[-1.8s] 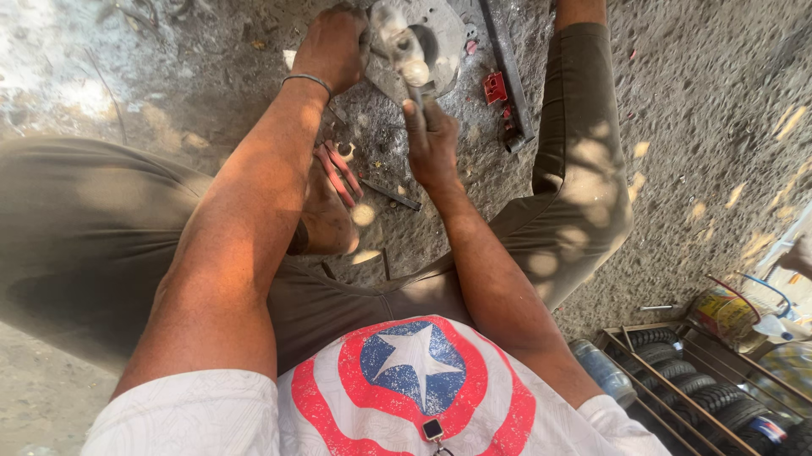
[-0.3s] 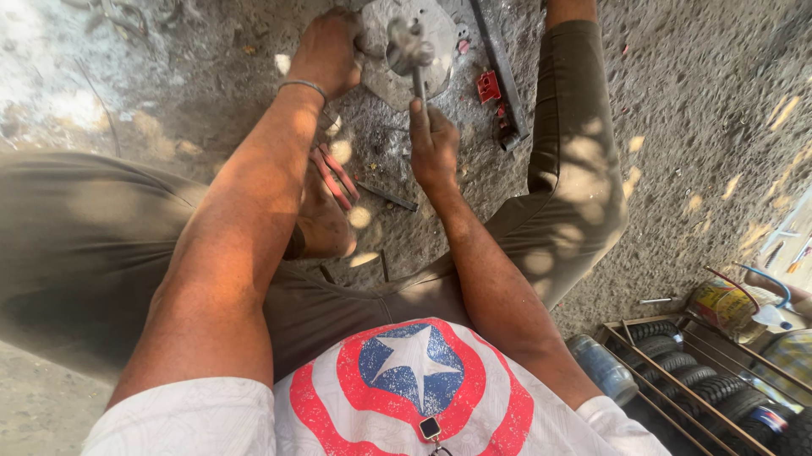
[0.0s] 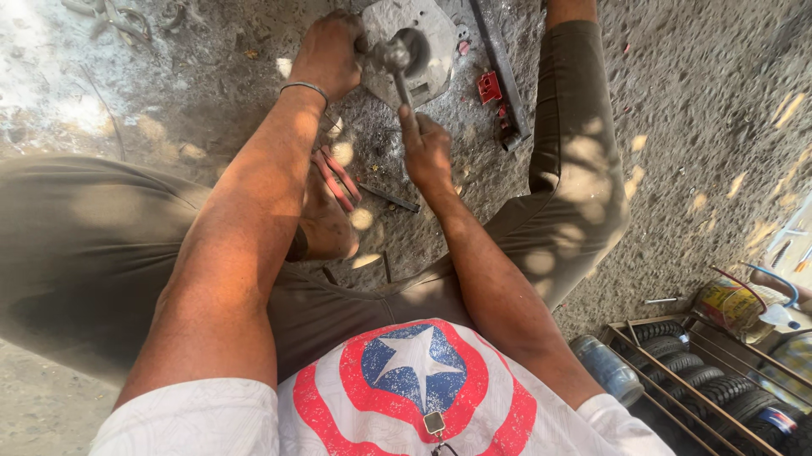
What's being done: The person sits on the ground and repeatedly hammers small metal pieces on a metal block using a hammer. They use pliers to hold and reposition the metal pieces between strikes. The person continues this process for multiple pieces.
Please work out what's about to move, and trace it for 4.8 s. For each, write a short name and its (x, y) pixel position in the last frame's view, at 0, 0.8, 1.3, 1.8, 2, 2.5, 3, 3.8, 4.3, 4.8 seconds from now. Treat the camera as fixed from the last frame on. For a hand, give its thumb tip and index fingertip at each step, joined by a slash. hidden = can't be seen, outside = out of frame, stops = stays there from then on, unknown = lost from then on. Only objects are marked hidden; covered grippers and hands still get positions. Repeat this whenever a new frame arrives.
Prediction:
ball-peen hammer: (405, 99) (405, 97) (393, 127) stops
small metal valve stem: hidden hidden (362, 50) (392, 74) (398, 78) hidden hidden (371, 73) (406, 69) (401, 62)
thin metal pin: hidden hidden hidden (408, 78) (409, 79) (406, 67) (404, 56) (402, 64) (409, 68) (416, 71)
left hand: (363, 51)/(364, 44) (359, 47)/(365, 45) (358, 47)/(356, 39) (392, 80)/(392, 70) (396, 84)/(400, 71) (370, 20)/(366, 11) (374, 41)/(370, 33) (380, 76)/(374, 71) (406, 79)/(414, 66) (401, 70)/(409, 59)
right hand: (405, 108)/(405, 138) (404, 106)/(404, 135) (388, 136)/(400, 147) (405, 90)/(425, 70) (407, 83)/(417, 80) (401, 75)/(412, 78) (403, 80)/(415, 80) (404, 82)/(416, 84) (404, 76)/(417, 80) (418, 73)/(420, 63)

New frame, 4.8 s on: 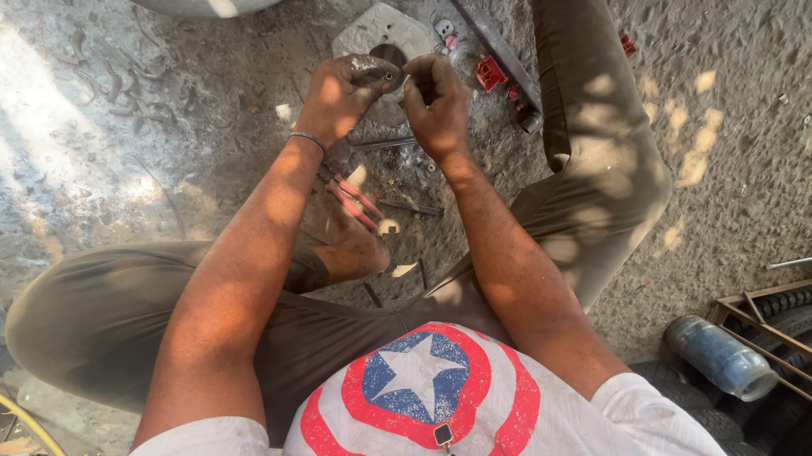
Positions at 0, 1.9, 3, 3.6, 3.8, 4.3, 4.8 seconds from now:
ball-peen hammer: (388, 142) (388, 142) (385, 154) (411, 102) (399, 104) (400, 92) (402, 92)
small metal valve stem: hidden hidden (328, 84) (347, 71) (347, 71) (348, 72) (351, 80)
right hand: (410, 80)/(407, 71) (381, 114)/(387, 118) (393, 155)/(390, 139) (416, 124)/(423, 134) (410, 115)/(417, 120) (416, 107)/(413, 113) (416, 101)/(410, 107)

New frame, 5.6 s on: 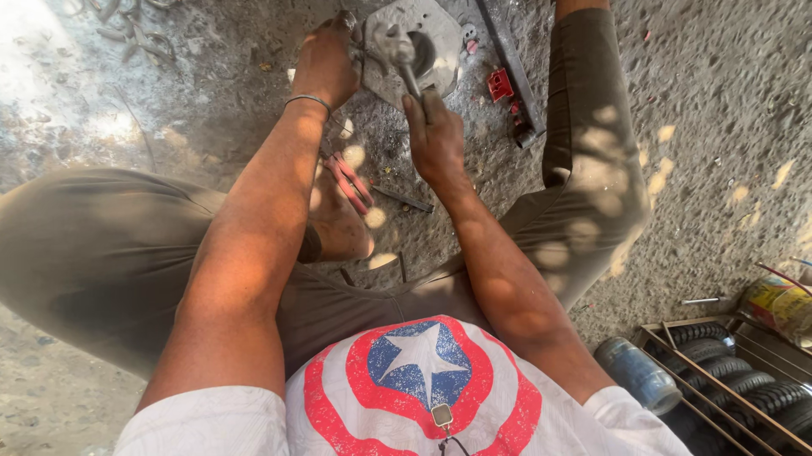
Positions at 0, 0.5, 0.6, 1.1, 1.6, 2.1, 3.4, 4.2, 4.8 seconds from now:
left hand: (345, 58)/(353, 18) (355, 57)/(367, 34) (353, 59)/(365, 36) (364, 55)/(360, 50) (360, 60)/(357, 41) (362, 50)/(357, 46) stops

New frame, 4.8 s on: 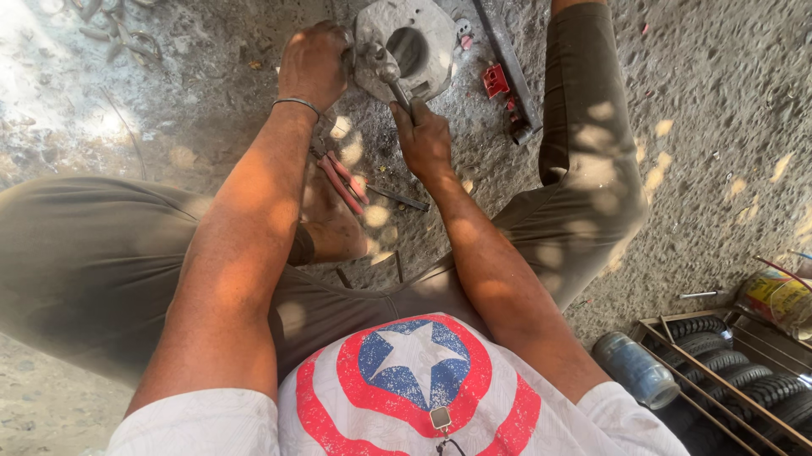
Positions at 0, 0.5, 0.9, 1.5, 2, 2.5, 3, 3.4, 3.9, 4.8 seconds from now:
ball-peen hammer: (403, 101) (425, 81) (418, 79) (415, 74) (423, 72) (384, 137) (379, 117) stops
small metal valve stem: (364, 47) (367, 45) (362, 39) (362, 41) (363, 44) (374, 52) (385, 60) (384, 36) (363, 32) hidden
thin metal pin: hidden hidden hidden hidden hidden hidden (393, 77) (411, 56) (402, 59) hidden
left hand: (353, 47)/(347, 42) (355, 43)/(344, 47) (362, 41)/(346, 50) (359, 37)/(345, 48) (359, 39)/(346, 55) (348, 34)/(341, 35) (381, 48)/(385, 58) (382, 35)/(380, 34) (375, 35)/(364, 26) (376, 50)/(366, 49)
right hand: (397, 99)/(400, 111) (416, 86)/(420, 111) (409, 90)/(418, 112) (405, 84)/(412, 102) (410, 81)/(416, 103) (375, 137)/(386, 144) (389, 87)/(405, 71) (408, 72)/(417, 71) (404, 81)/(413, 78) (403, 85)/(412, 82)

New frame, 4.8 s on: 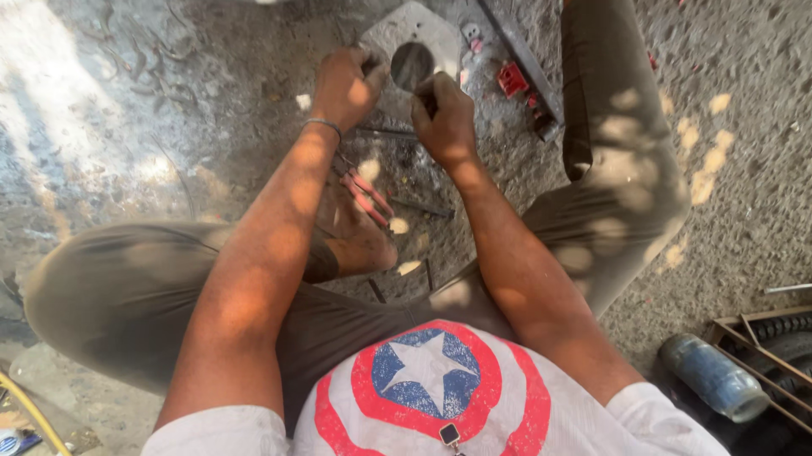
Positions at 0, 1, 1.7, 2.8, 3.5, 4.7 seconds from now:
left hand: (387, 68)/(378, 67) (403, 83)/(412, 55) (383, 64)/(369, 60) (390, 81)/(383, 77) (397, 82)/(392, 87) (382, 55)/(382, 60)
right hand: (417, 97)/(425, 93) (419, 83)/(427, 79) (419, 90)/(422, 88) (418, 99)/(424, 97) (416, 93)/(421, 92) (367, 216)/(367, 206)

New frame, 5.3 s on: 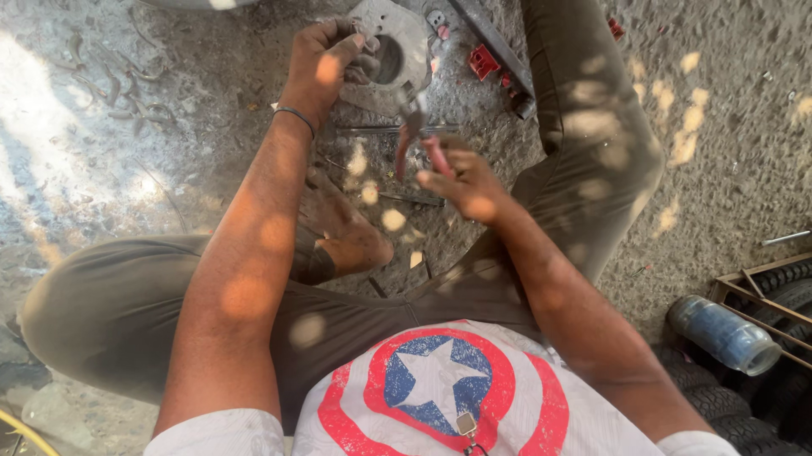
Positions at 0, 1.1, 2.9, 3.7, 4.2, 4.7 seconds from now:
red-handled pliers: (416, 130) (416, 101) (382, 146) (410, 97) (429, 87) (391, 189)
right hand: (418, 177)/(422, 179) (410, 135)/(421, 121) (385, 172)/(410, 189) (400, 125)/(418, 130) (412, 117)/(435, 127) (395, 196)/(420, 200)

